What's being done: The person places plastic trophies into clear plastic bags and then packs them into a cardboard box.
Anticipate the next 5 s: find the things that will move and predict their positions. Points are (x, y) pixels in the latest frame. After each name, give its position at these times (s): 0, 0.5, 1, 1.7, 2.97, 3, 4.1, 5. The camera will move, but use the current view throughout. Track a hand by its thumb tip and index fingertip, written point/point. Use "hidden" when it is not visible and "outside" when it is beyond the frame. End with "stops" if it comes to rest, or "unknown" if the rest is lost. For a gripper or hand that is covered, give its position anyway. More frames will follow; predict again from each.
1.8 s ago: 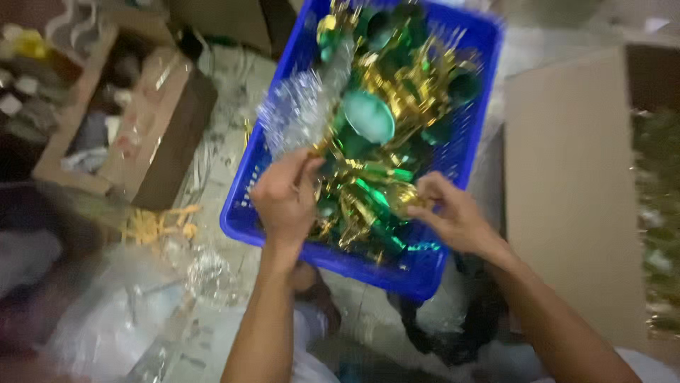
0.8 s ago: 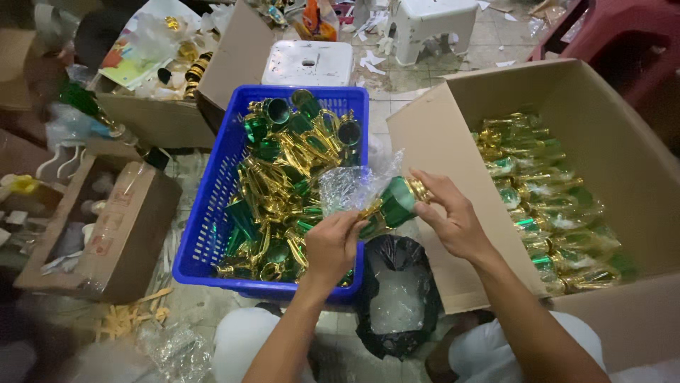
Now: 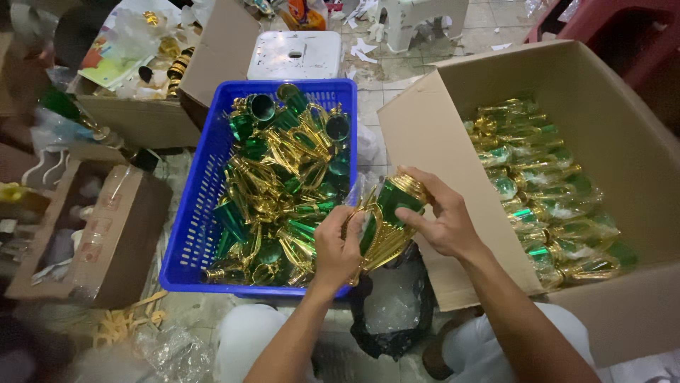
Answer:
green and gold plastic trophy: (385, 221) (381, 217) (459, 180) (406, 210) (359, 238) (363, 238) (347, 227) (395, 227)
clear plastic bag: (363, 197) (357, 198) (325, 191) (352, 218) (358, 220) (362, 217) (345, 213) (404, 221)
gold trophy lid: (411, 185) (402, 181) (517, 164) (454, 204) (357, 227) (360, 226) (346, 214) (407, 180)
left hand: (362, 217)/(363, 227) (359, 210)/(362, 222) (312, 199)/(283, 172) (344, 218)/(345, 215) (350, 209)/(351, 211) (353, 212)/(354, 213) (379, 226)/(377, 231) (378, 238)/(375, 225)
right hand: (396, 216)/(402, 172) (374, 240)/(403, 169) (453, 195)/(519, 152) (399, 222)/(477, 200) (350, 255)/(361, 219) (352, 252)/(362, 218) (358, 238)/(371, 213) (399, 220)/(424, 192)

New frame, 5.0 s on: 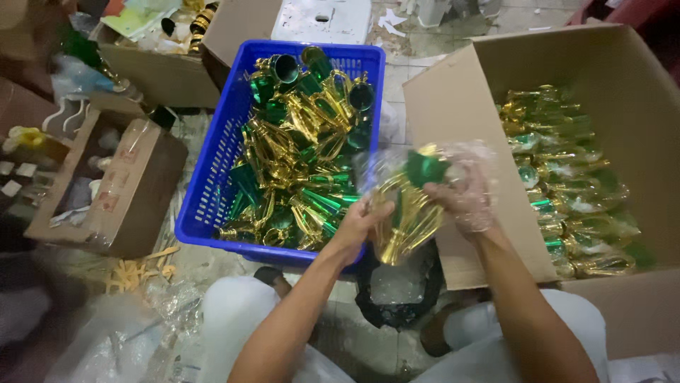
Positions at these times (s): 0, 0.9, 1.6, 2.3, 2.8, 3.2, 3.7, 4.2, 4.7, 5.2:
green and gold plastic trophy: (412, 202) (371, 218) (404, 227) (401, 246) (410, 233) (422, 221) (407, 223) (412, 226) (433, 224) (385, 239)
clear plastic bag: (423, 197) (384, 212) (406, 225) (403, 240) (413, 228) (421, 219) (408, 218) (410, 221) (428, 219) (390, 234)
gold trophy lid: (430, 155) (363, 171) (388, 210) hidden hidden (423, 176) (401, 183) (410, 182) (432, 181) (397, 195)
left hand: (394, 211)/(391, 199) (377, 222)/(355, 177) (401, 245)/(400, 191) (391, 214)/(393, 221) (401, 207)/(404, 204) (396, 200)/(389, 217) (373, 211)/(368, 218) (353, 214)/(373, 224) (374, 216)/(363, 220) (359, 190)/(350, 206)
right hand: (418, 194)/(447, 169) (455, 199)/(455, 207) (407, 212)/(411, 207) (403, 200)/(410, 187) (417, 209)/(434, 229) (419, 184)/(442, 218) (441, 195)/(455, 223) (478, 202)/(493, 213) (492, 204)/(511, 218) (422, 242)/(430, 200)

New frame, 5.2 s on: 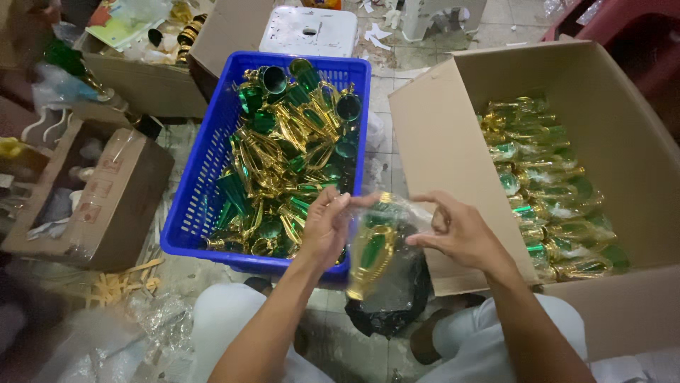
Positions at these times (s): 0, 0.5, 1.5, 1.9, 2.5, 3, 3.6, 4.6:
green and gold plastic trophy: (375, 245) (366, 244) (383, 255) (371, 267) (383, 237) (387, 234) (370, 268) (375, 263)
clear plastic bag: (380, 239) (370, 242) (385, 252) (374, 262) (385, 230) (388, 228) (372, 264) (377, 259)
gold trophy lid: (387, 201) (383, 213) (398, 226) (393, 219) (385, 210) (389, 207) (383, 218) (384, 211)
left hand: (349, 197)/(340, 213) (371, 207)/(360, 222) (384, 224)/(375, 241) (376, 213)/(370, 225) (390, 234)/(394, 228) (387, 232)/(381, 235) (400, 229)/(398, 218) (386, 218)/(388, 215)
right hand: (412, 247)/(419, 206) (399, 243)/(414, 255) (380, 257)/(410, 281) (391, 249)/(396, 258) (385, 244)/(380, 228) (384, 243)/(381, 225) (389, 233)/(386, 235) (383, 230)/(382, 218)

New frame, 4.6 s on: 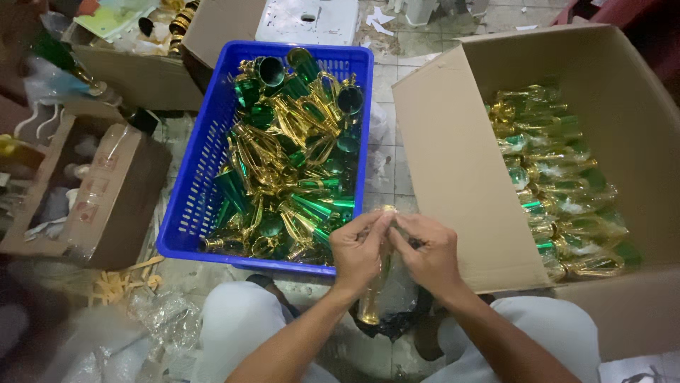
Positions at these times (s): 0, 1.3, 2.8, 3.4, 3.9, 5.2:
green and gold plastic trophy: (378, 266) (408, 249) (377, 251) (382, 239) (384, 246) (384, 218)
clear plastic bag: (380, 262) (406, 245) (378, 246) (384, 234) (385, 240) (385, 213)
gold trophy lid: (388, 211) (411, 199) (380, 212) (391, 193) hidden (390, 170)
left hand: (390, 219)/(391, 216) (396, 219)/(399, 243) (394, 251)/(395, 249) (382, 207)/(382, 206) (387, 210)/(393, 207) (387, 200)/(388, 204)
right hand: (386, 231)/(386, 219) (418, 209)/(405, 213) (379, 250)/(383, 262) (390, 208)/(397, 232) (383, 190)/(402, 221) (389, 211)/(405, 191)

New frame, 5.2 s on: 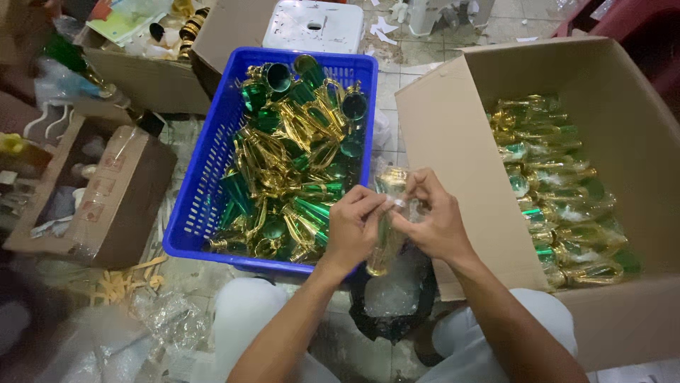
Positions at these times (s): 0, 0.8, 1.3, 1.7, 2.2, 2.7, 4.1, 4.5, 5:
green and gold plastic trophy: (388, 223) (370, 234) (358, 252) (372, 256) (375, 247) (373, 240) (374, 226) (376, 223) (379, 218)
clear plastic bag: (389, 218) (371, 228) (362, 247) (374, 249) (376, 241) (374, 234) (377, 221) (377, 218) (379, 215)
gold trophy lid: (394, 177) (370, 188) (383, 202) (385, 201) (380, 193) (379, 190) (381, 177) stops
left hand: (391, 206)/(392, 210) (373, 214)/(370, 224) (379, 212)/(375, 219) (383, 212)/(385, 221) (376, 206)/(381, 213) (377, 217)/(375, 219) (361, 195)/(365, 201) (357, 195)/(362, 203) (356, 194)/(360, 197)
right hand: (392, 216)/(409, 197) (379, 211)/(376, 208) (386, 237)/(382, 230) (383, 237)/(384, 223) (383, 217)/(381, 200) (383, 216)/(382, 211) (417, 200)/(412, 211) (384, 219)/(395, 225) (382, 226)/(386, 227)

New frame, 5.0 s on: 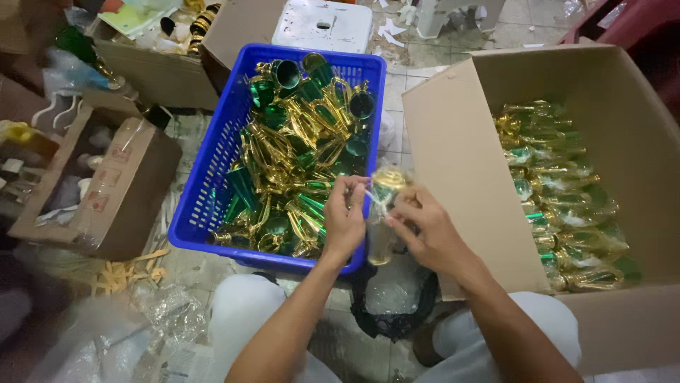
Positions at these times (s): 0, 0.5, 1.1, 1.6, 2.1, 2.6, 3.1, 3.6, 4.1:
green and gold plastic trophy: (384, 215) (382, 208) (389, 205) (389, 216) (392, 225) (392, 221) (394, 226) (387, 230) (400, 248)
clear plastic bag: (384, 212) (383, 206) (389, 202) (389, 214) (392, 222) (393, 219) (394, 224) (387, 227) (398, 245)
gold trophy lid: (390, 178) (389, 170) (385, 176) (383, 181) (389, 189) (384, 184) (383, 185) (387, 187) (394, 196)
left hand: (361, 190)/(365, 194) (378, 196)/(372, 200) (403, 221)/(395, 219) (390, 208)/(398, 206) (398, 220)/(402, 215) (398, 212)/(397, 215) (393, 207)/(389, 212) stops
right hand: (387, 222)/(390, 224) (390, 217)/(395, 211) (394, 215)/(400, 215) (395, 219)/(396, 220) (404, 209)/(405, 217) (398, 219)/(411, 206) (397, 209)/(394, 203) (398, 215)/(393, 214) (393, 219)/(399, 219)

